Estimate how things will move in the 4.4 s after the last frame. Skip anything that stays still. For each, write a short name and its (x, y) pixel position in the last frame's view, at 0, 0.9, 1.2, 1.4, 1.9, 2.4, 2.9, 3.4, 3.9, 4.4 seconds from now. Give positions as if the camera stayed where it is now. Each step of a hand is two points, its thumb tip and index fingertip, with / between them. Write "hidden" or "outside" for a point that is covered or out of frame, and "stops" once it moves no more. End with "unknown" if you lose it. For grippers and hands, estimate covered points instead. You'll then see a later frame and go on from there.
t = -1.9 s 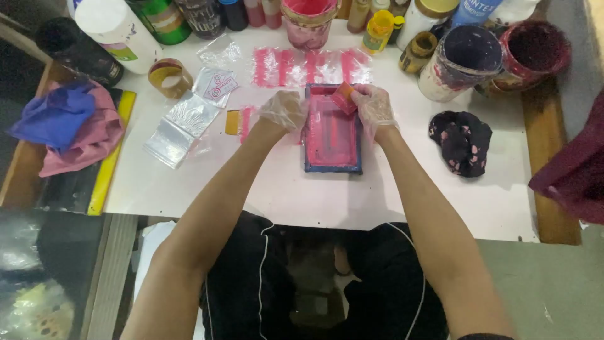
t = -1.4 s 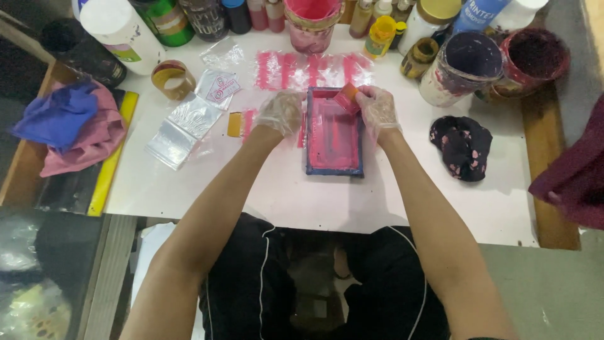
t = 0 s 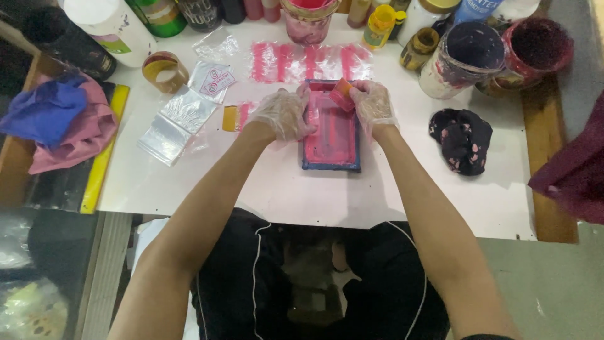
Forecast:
small orange squeegee with pink ink: (343, 94) (330, 90) (330, 97) (328, 108) (333, 146) (327, 106) (322, 107) (337, 102) (331, 108) (336, 147)
left hand: (316, 132)/(307, 95) (316, 138)/(307, 93) (309, 144)/(310, 96) (309, 145)/(309, 93) (311, 145)/(308, 87) (308, 148)/(308, 91) (307, 124)/(309, 105) (302, 133)/(311, 99) stops
right hand: (347, 90)/(345, 87) (334, 84)/(333, 84) (328, 92)/(329, 92) (328, 104)/(329, 103) (337, 135)/(341, 133) (325, 119)/(331, 118) (312, 117)/(317, 113) (338, 110)/(341, 104) (332, 118)/(330, 113) (348, 155)/(344, 149)

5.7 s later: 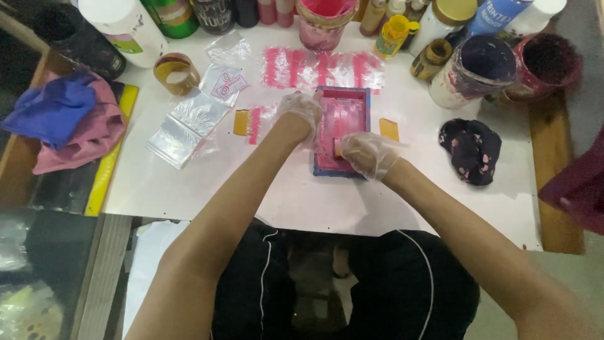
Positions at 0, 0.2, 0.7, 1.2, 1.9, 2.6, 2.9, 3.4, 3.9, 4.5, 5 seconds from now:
small orange squeegee with pink ink: (339, 148) (344, 140) (342, 94) (340, 140) (349, 96) (335, 125) (337, 150) (341, 136) (337, 97) (338, 139) (342, 108)
left hand: (323, 141)/(319, 101) (334, 107)/(316, 111) (324, 148)/(321, 86) (311, 134)/(321, 85) (325, 152)/(321, 87) (327, 139)/(321, 93) (330, 128)/(319, 97) (330, 118)/(319, 99) (325, 152)/(321, 87) stops
right hand: (339, 151)/(345, 158) (351, 138)/(355, 142) (350, 102)/(353, 101) (339, 143)/(348, 146) (349, 103)/(353, 100) (328, 130)/(339, 129) (336, 160)/(347, 156) (347, 140)/(355, 138) (347, 105)/(351, 103) (350, 146)/(349, 146) (351, 113)/(352, 111)

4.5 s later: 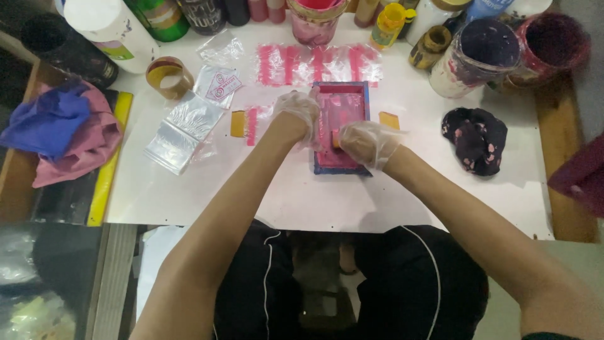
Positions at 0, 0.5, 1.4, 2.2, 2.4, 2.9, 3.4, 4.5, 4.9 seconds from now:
small orange squeegee with pink ink: (337, 141) (341, 110) (353, 154) (333, 155) (333, 171) (331, 125) (343, 163) (369, 113) (353, 96)
left hand: (325, 156)/(315, 89) (321, 154)/(314, 91) (326, 154)/(316, 87) (324, 140)/(321, 94) (321, 149)/(318, 99) (340, 111)/(324, 94) (313, 140)/(312, 111) (305, 130)/(306, 126) (279, 117)/(278, 117)
right hand: (349, 147)/(348, 147) (348, 113)/(349, 112) (344, 139)/(346, 145) (334, 131)/(341, 127) (334, 155)/(348, 146) (320, 136)/(333, 132) (337, 151)/(354, 147) (351, 102)/(352, 98) (342, 89)/(345, 86)

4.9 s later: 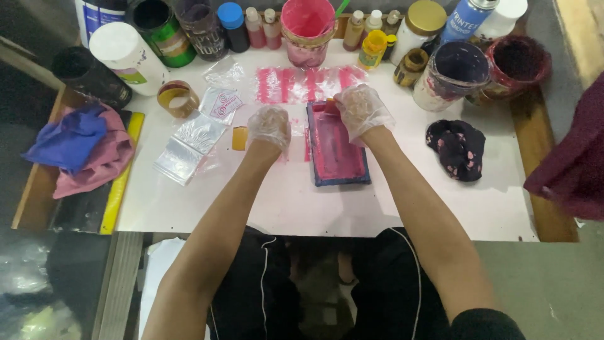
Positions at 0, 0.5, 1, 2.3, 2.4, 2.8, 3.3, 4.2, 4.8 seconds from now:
blue screen-printing frame with pink ink: (338, 144) (337, 143) (338, 143) (371, 165) (359, 180) (334, 206) stops
small orange squeegee with pink ink: (333, 105) (294, 190) stops
clear plastic strip with pink stripes: (305, 142) (305, 141) (305, 142) (306, 140) (306, 140) (306, 140) (304, 142) (303, 135) (310, 106)
left hand: (279, 130)/(278, 130) (287, 128)/(294, 119) (296, 137)/(300, 119) (287, 127)/(292, 117) (285, 123)/(291, 115) (279, 120)/(282, 119) (260, 127)/(258, 123) (254, 126)/(259, 126) (259, 101)/(263, 92)
right hand: (336, 104)/(339, 102) (365, 117)/(368, 116) (362, 122)/(362, 124) (371, 137)/(374, 130) (352, 153)/(353, 146) (319, 184)/(324, 177) (354, 127)/(354, 118) (355, 127)/(355, 124) (370, 95)/(373, 85)

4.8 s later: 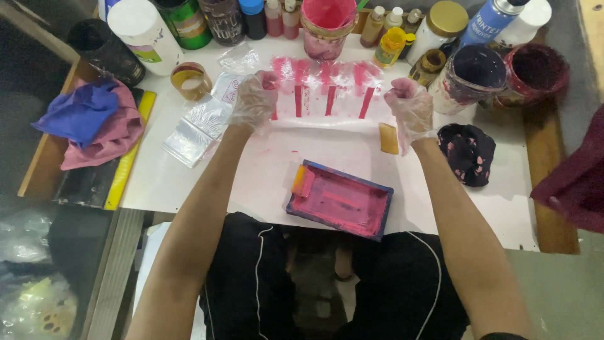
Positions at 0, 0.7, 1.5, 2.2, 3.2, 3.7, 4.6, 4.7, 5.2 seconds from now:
clear plastic strip with pink stripes: (326, 99) (329, 81) (327, 80) (328, 83) (324, 82) (331, 84) stops
black rag with pink spots: (467, 154) (467, 154) (467, 154) (467, 154) (467, 154) (467, 154) (481, 155) (480, 162) (487, 166)
left hand: (275, 90)/(280, 82) (283, 62)/(279, 53) (280, 55)/(277, 45) (273, 64)/(277, 54) (306, 48)/(308, 66) (332, 92)/(334, 94) (356, 103)/(354, 108) (370, 116)/(377, 117) (491, 136)/(490, 133)
right hand: (387, 93)/(391, 83) (389, 71)/(391, 65) (381, 66)/(382, 68) (391, 74)/(392, 70) (356, 77)/(350, 76) (330, 165)/(325, 166) (456, 140)/(460, 135) (455, 147)/(458, 139) (526, 126)/(496, 138)

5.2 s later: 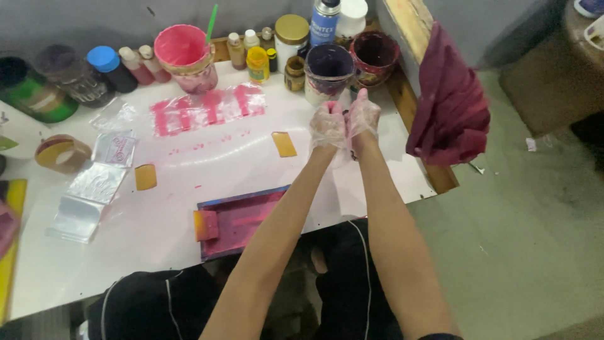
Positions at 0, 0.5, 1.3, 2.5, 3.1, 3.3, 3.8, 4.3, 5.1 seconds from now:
black rag with pink spots: (348, 132) (338, 135) (223, 135) (178, 166) (183, 156) (178, 157) (226, 146) (172, 154) (171, 150)
left hand: (341, 106)/(341, 104) (334, 135)/(331, 131) (216, 122)/(216, 119) (179, 162)/(176, 162) (178, 159)/(168, 156) (172, 163)/(166, 159) (170, 159)/(172, 161) (149, 167)/(162, 164) (144, 161)/(160, 158)
right hand: (360, 89)/(346, 107) (348, 101)/(342, 110) (222, 116)/(230, 115) (178, 187)/(170, 171) (189, 172)/(177, 151) (182, 177)/(166, 160) (221, 153)/(228, 131) (163, 171)/(159, 151) (169, 165)/(173, 139)

